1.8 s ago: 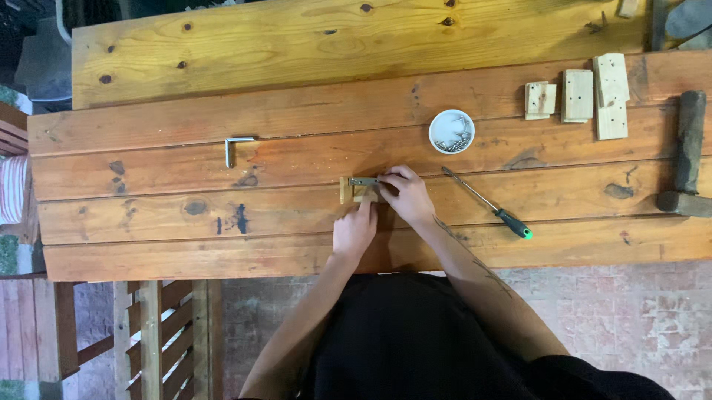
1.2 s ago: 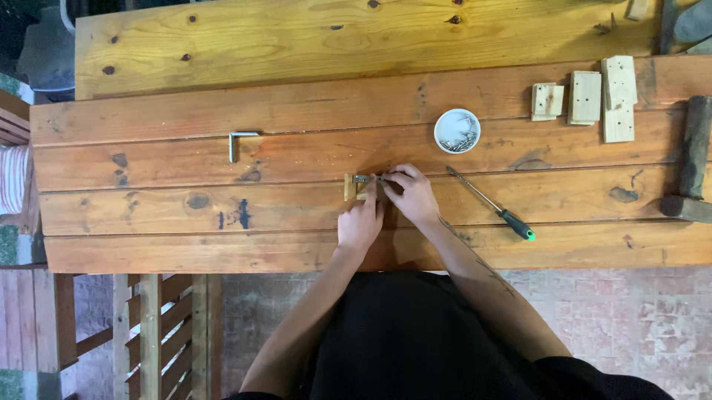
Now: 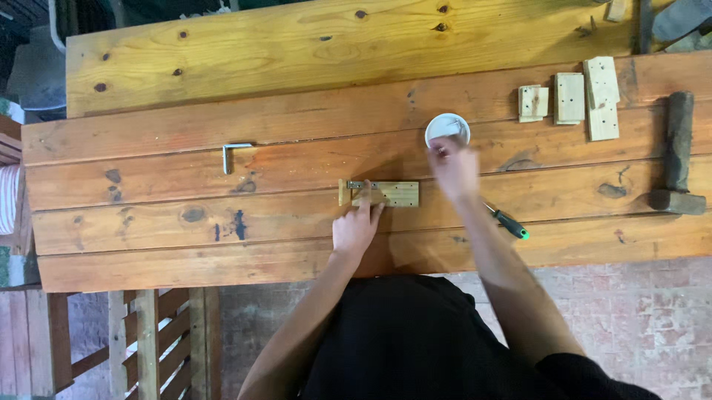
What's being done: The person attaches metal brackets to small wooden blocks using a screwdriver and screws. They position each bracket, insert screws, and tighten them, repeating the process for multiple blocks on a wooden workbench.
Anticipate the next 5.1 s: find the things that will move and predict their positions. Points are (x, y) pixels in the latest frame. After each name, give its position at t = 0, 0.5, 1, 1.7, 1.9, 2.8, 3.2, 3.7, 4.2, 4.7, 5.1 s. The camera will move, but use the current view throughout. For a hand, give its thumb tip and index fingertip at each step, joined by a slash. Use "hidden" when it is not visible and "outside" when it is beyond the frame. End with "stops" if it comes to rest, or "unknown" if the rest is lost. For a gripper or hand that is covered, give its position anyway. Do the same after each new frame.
black and green screwdriver: (497, 216) (497, 216) (497, 216) (497, 216) (497, 216) (497, 216) (497, 216) (497, 216) (474, 213) (405, 195) (275, 205)
left hand: (383, 206)/(367, 181) (382, 206)/(369, 183) (381, 207)/(368, 182) (382, 211)/(368, 203) (382, 210)/(368, 202) (375, 205)/(368, 190) (369, 199)/(370, 184) (371, 199)/(370, 187) (375, 195)/(372, 193) stops
right hand: (432, 148)/(429, 144) (444, 144)/(442, 142) (449, 141)/(447, 142) (378, 184)/(377, 177) (380, 181)/(379, 175) (376, 191)/(377, 189) (375, 191)/(375, 187) (374, 191)/(375, 188) (481, 233)/(500, 208) (452, 197)/(478, 169) (391, 191)/(395, 181)

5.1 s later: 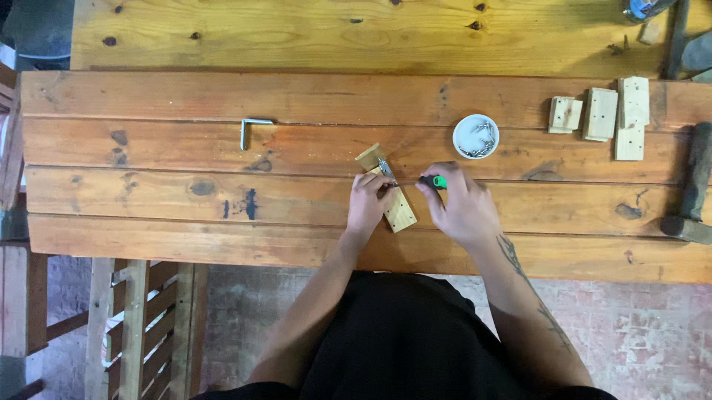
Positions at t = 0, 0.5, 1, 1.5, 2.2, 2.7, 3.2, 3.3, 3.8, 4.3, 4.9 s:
black and green screwdriver: (425, 181) (424, 182) (428, 182) (413, 180) (414, 163) (416, 167) (412, 171) (410, 176) (405, 179) (468, 179) (480, 199)
right hand: (424, 185)/(431, 174) (424, 188)/(431, 179) (425, 186)/(438, 180) (416, 187)/(414, 161) (401, 183)/(401, 159) (400, 166)/(419, 147) (407, 160)/(434, 176) (402, 170)/(426, 170) (416, 178)/(417, 176) (478, 185)/(479, 177) (490, 186)/(499, 178)

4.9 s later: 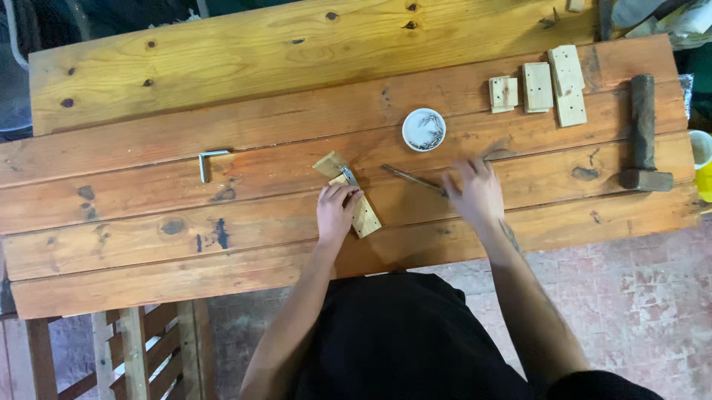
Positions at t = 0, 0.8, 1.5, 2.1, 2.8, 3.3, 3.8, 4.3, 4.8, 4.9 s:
black and green screwdriver: (438, 189) (441, 190) (441, 190) (441, 190) (441, 190) (444, 184) (375, 163) (353, 166) (344, 172) (345, 170)
left hand: (363, 193)/(358, 191) (358, 198)/(356, 188) (357, 198)/(353, 194) (352, 192)/(352, 192) (350, 181)/(349, 177) stops
right hand: (445, 174)/(453, 165) (413, 129)/(410, 123) (353, 177)/(350, 172) (352, 181)/(359, 166) (354, 177)/(363, 172) (454, 196)/(454, 182) (368, 169)/(377, 150) (349, 166)/(352, 154) (329, 174)/(363, 166) (323, 171)/(367, 166)

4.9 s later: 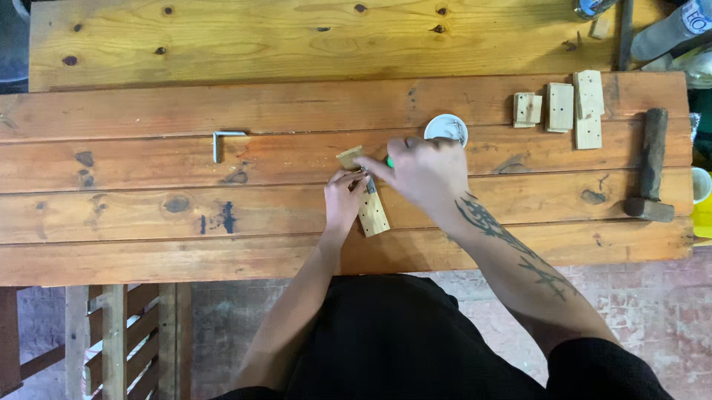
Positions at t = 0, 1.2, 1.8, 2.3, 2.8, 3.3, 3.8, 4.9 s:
wooden blocks with metal corner bracket: (369, 192) (369, 194) (366, 195) (366, 194) (367, 194) (367, 192) (371, 193) (349, 180)
black and green screwdriver: (385, 163) (374, 168) (371, 169) (369, 170) (369, 162) (443, 173) (433, 199) hidden
left hand: (366, 180)/(366, 175) (364, 179)/(363, 178) (363, 182)/(361, 177) (364, 182)/(362, 178) (364, 182)/(363, 178) (367, 181)/(364, 176) (371, 186)/(364, 179) (331, 197)/(294, 184)
right hand: (361, 162)/(408, 162) (348, 164)/(389, 163) (351, 155)/(379, 154) (364, 164)/(390, 172) (360, 165)/(380, 166) (452, 173)/(457, 164) (405, 198)/(411, 185) (352, 176)/(358, 174)

